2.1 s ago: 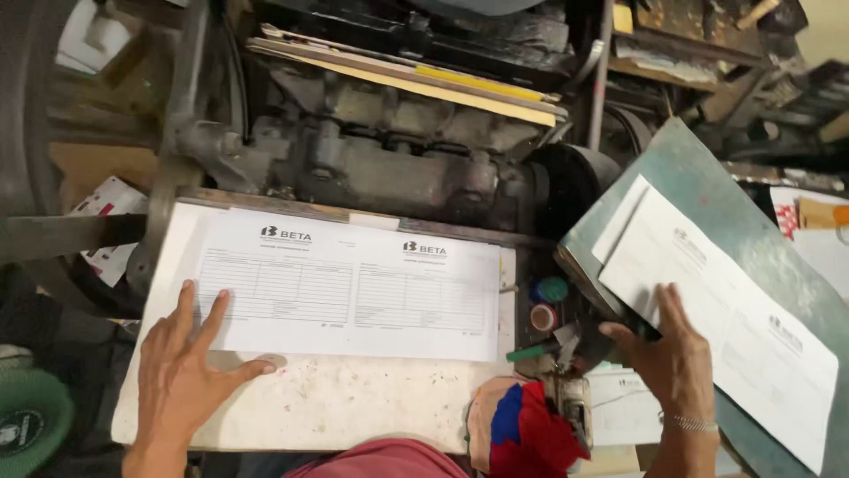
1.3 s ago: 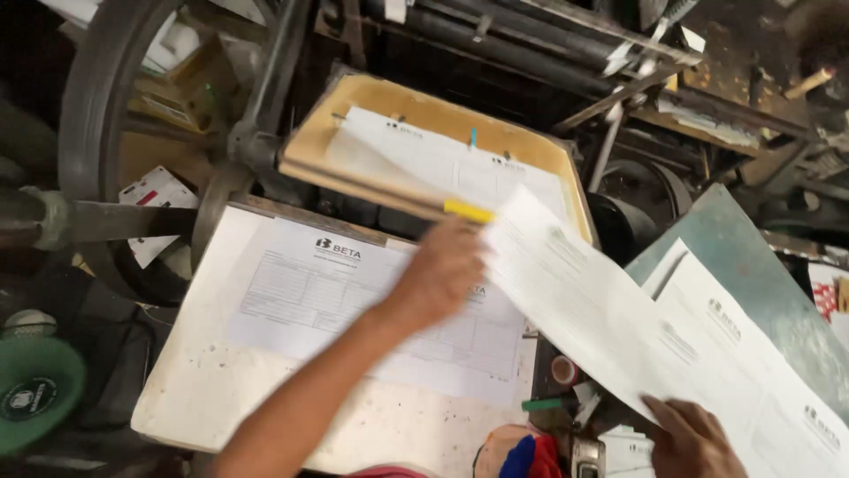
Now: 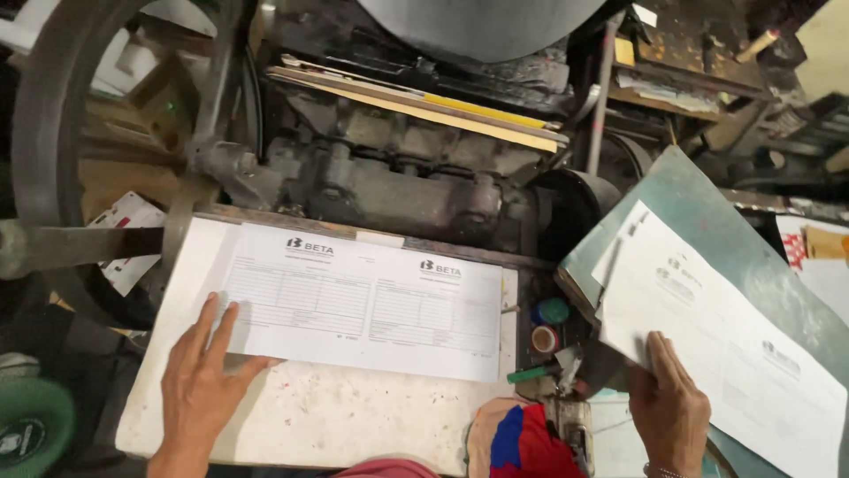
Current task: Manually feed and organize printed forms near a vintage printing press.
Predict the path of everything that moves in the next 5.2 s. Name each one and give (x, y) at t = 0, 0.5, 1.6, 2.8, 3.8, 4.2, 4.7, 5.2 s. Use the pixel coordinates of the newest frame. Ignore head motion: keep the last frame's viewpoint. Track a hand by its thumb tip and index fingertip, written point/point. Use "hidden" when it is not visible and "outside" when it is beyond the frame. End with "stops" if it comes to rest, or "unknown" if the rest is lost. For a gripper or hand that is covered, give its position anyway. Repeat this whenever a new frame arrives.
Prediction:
white BETA printed form: (723, 343) (653, 341) (390, 177) (390, 177) (356, 308) (377, 308) stops
white BETA printed form: hidden (767, 319) (767, 319) (637, 313) hidden hidden (427, 157) (389, 271)
white BETA printed form: hidden hidden hidden hidden (689, 348) (707, 352) (585, 295) (432, 187)
left hand: (272, 364)/(231, 310) (531, 343)/(546, 334) (269, 380)/(226, 304) (510, 300)/(499, 306) (282, 384)/(253, 315) (289, 340)/(250, 292) (451, 274)/(455, 274) (265, 287)/(289, 260)
right hand: (637, 361)/(653, 334) (577, 371)/(569, 352) (493, 247)/(493, 217) (713, 383)/(708, 364) (527, 308)/(528, 281) (647, 355)/(668, 335) (645, 403)/(629, 377) (537, 223)/(530, 216)

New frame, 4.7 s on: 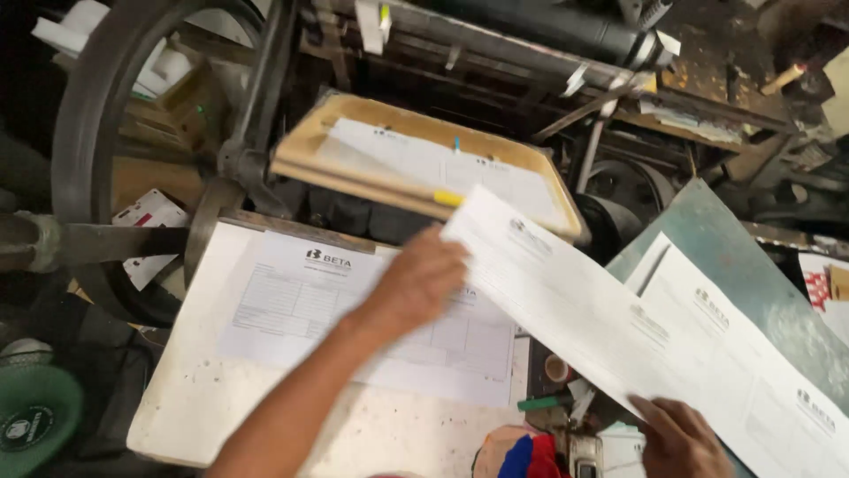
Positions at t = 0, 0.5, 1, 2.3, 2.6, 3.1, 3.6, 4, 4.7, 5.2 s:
white BETA printed form: (438, 166) (395, 276) (377, 316) (350, 330) (350, 330) hidden hidden hidden hidden hidden
white BETA printed form: (590, 312) (441, 196) hidden (409, 188) (393, 278) (370, 321) (376, 305) (376, 305) hidden hidden
white BETA printed form: (749, 358) (749, 358) (749, 358) (563, 272) (436, 196) (437, 186) (439, 174) (440, 164) (363, 312) (360, 305)
white BETA printed form: hidden hidden hidden (585, 350) (585, 350) (585, 350) (715, 387) (592, 317) (420, 186) (419, 188)
left hand: (455, 282)/(459, 283) (272, 284)/(298, 260) (288, 373)/(258, 309) (385, 231)/(379, 182) (270, 284)/(296, 259) (273, 379)/(243, 323) (381, 336)/(360, 279) (457, 285)/(467, 274) (253, 344)/(270, 312) (280, 361)/(253, 303)
right hand: (648, 428)/(633, 400) (545, 237)/(538, 230) (535, 268)/(535, 235) (659, 357)/(643, 348) (538, 238)/(534, 233) (518, 317)/(523, 280) (632, 382)/(628, 368) (650, 422)/(652, 413) (522, 226)/(521, 218) (609, 339)/(636, 311)

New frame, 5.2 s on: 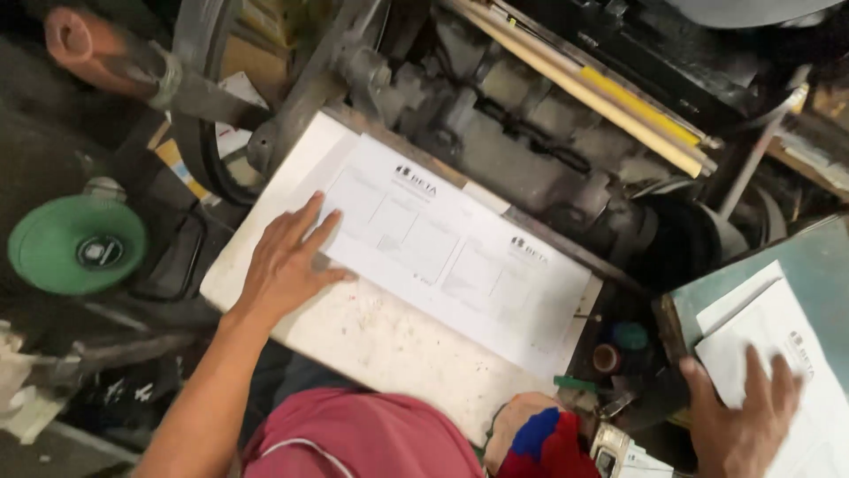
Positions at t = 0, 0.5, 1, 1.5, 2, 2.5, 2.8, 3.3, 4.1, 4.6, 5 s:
white BETA printed form: (454, 255) (493, 277) (493, 277) hidden hidden hidden hidden hidden hidden hidden hidden
white BETA printed form: (542, 146) (541, 149) (540, 152) (466, 266) (455, 261) (456, 270) (456, 270) (456, 270) hidden hidden hidden
white BETA printed form: (783, 372) (762, 401) (655, 325) (539, 143) (558, 134) (582, 123) (600, 115) (495, 206) (440, 252) (447, 260) (447, 260)
white BETA printed form: hidden hidden outside outside outside outside (758, 391) (608, 174) hidden hidden (551, 136)
white BETA printed form: hidden hidden hidden hidden hidden hidden outside outside outside outside (660, 318)
left hand: (345, 281)/(334, 217) (477, 262)/(475, 216) (488, 195)/(507, 137) (326, 251)/(356, 231) (358, 286)/(340, 224) (532, 319)/(548, 258) (594, 300)/(596, 296) (382, 176)/(410, 166) (339, 273)/(325, 216) (623, 420)/(665, 388) (502, 190)/(511, 145)
right hand: (687, 366)/(732, 348) (714, 423)/(720, 408) (702, 448)/(698, 426) (619, 209)/(619, 203) (694, 346)/(741, 325) (720, 410)/(723, 392) (699, 454)/(695, 427) (655, 258)/(650, 251) (663, 392)/(735, 375) (684, 437)/(680, 407) (703, 441)/(696, 419)

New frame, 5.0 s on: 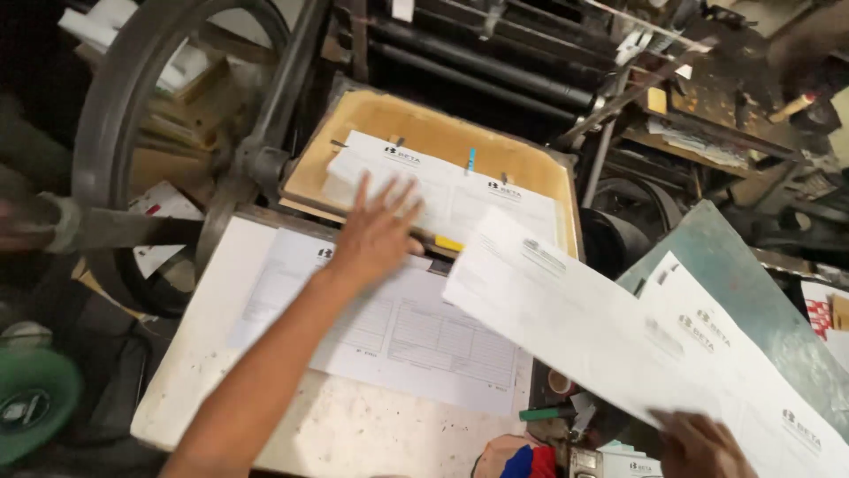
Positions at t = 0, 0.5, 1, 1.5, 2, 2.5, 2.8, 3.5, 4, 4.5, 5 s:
white BETA printed form: (444, 193) (395, 312) (395, 322) (398, 317) (398, 317) hidden hidden hidden hidden hidden hidden
white BETA printed form: (590, 325) (442, 194) (444, 194) (446, 193) (448, 193) (384, 316) (386, 332) (397, 316) (397, 316) hidden hidden
white BETA printed form: (749, 365) (749, 365) (749, 365) (724, 404) (572, 305) (440, 202) (462, 189) (455, 183) (451, 179) (393, 307) (377, 320)
white BETA printed form: hidden hidden hidden (780, 388) (780, 388) (780, 388) (780, 388) (730, 414) (568, 301) (447, 200) hidden
left hand: (422, 245)/(418, 204) (258, 328)/(282, 301) (301, 370)/(266, 307) (494, 363)/(507, 321) (419, 238)/(415, 185) (256, 348)/(279, 324) (297, 377)/(268, 306) (390, 335)/(373, 285) (419, 234)/(422, 201) (257, 316)/(279, 294) (280, 367)/(247, 313)
right hand: (668, 432)/(656, 412) (527, 237)/(526, 233) (574, 365)/(598, 327) (632, 397)/(619, 379) (640, 413)/(636, 401) (530, 241)/(527, 236) (521, 269)/(519, 236) (658, 401)/(666, 382) (651, 423)/(649, 416) (551, 259)/(549, 252) (572, 326)/(592, 295)

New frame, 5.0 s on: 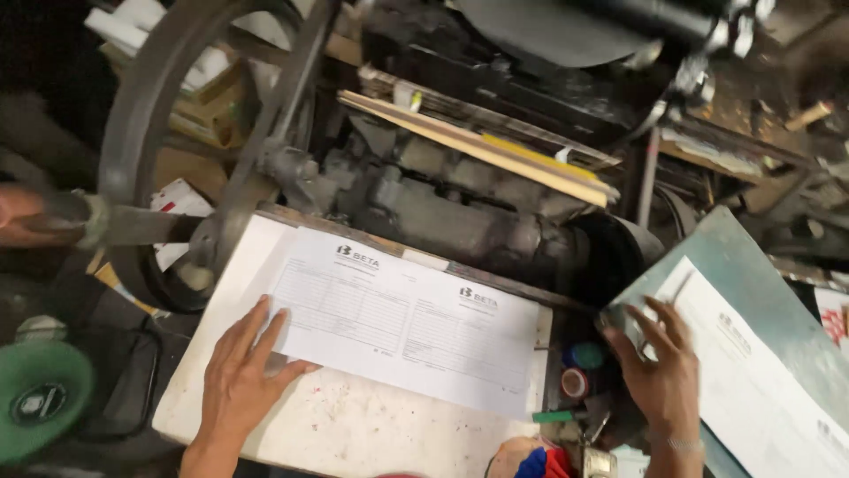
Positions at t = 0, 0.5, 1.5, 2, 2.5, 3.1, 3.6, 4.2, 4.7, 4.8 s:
white BETA printed form: (405, 323) (444, 320) (444, 320) hidden hidden hidden hidden hidden hidden hidden
white BETA printed form: hidden hidden (424, 299) (416, 315) (428, 320) (428, 320) hidden hidden hidden hidden
white BETA printed form: (756, 378) (760, 410) (469, 201) hidden hidden (470, 192) (411, 313) (421, 313) stops
white BETA printed form: hidden hidden (772, 385) (772, 385) (808, 413) (602, 298) (461, 186) hidden hidden hidden
white BETA printed form: hidden hidden hidden hidden hidden (770, 367) (770, 367) (770, 367) (780, 433) (748, 412)
left hand: (310, 368)/(279, 314) (453, 343)/(447, 293) (285, 311)/(312, 287) (326, 366)/(299, 301) (372, 344)/(335, 276) (443, 233)/(441, 189) (284, 335)/(304, 312) (329, 363)/(300, 301) (543, 376)/(563, 338) (582, 378)/(620, 363)
right hand: (601, 333)/(621, 303) (668, 412)/(672, 397) (572, 246)/(568, 239) (625, 318)/(628, 295) (694, 404)/(698, 388) (687, 422)/(673, 406) (548, 232)/(549, 224) (656, 389)/(725, 365) (664, 394)/(669, 378) (626, 400)/(623, 380)

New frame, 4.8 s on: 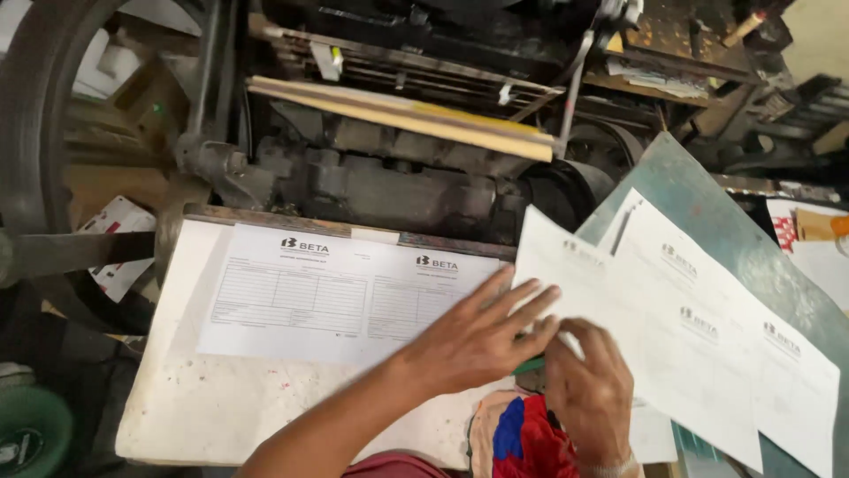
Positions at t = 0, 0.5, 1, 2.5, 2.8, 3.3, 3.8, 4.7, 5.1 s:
white BETA printed form: hidden (344, 198) (348, 310) (364, 309) (364, 309) hidden hidden hidden hidden
white BETA printed form: (643, 332) (456, 188) (385, 171) (358, 161) (357, 285) (353, 310) (345, 322) (345, 322) hidden
white BETA printed form: (743, 305) (743, 305) (743, 305) (513, 219) (380, 160) hidden hidden (314, 274) (316, 333)
white BETA printed form: hidden hidden hidden (570, 309) (570, 309) (570, 309) (666, 351) (391, 178) (403, 165)
left hand: (517, 330)/(550, 307) (303, 222)/(304, 192) (244, 367)/(216, 313) (335, 229)/(320, 179) (224, 321)/(244, 290) (265, 384)/(230, 321) (415, 334)/(406, 278) (235, 299)/(256, 270) (261, 386)/(220, 318)
right hand: (564, 342)/(556, 324) (566, 256)/(560, 251) (470, 213)/(461, 187) (608, 289)/(588, 284) (498, 195)/(497, 188) (540, 290)/(546, 267) (605, 353)/(598, 340) (496, 208)/(493, 203) (465, 229)/(463, 196)

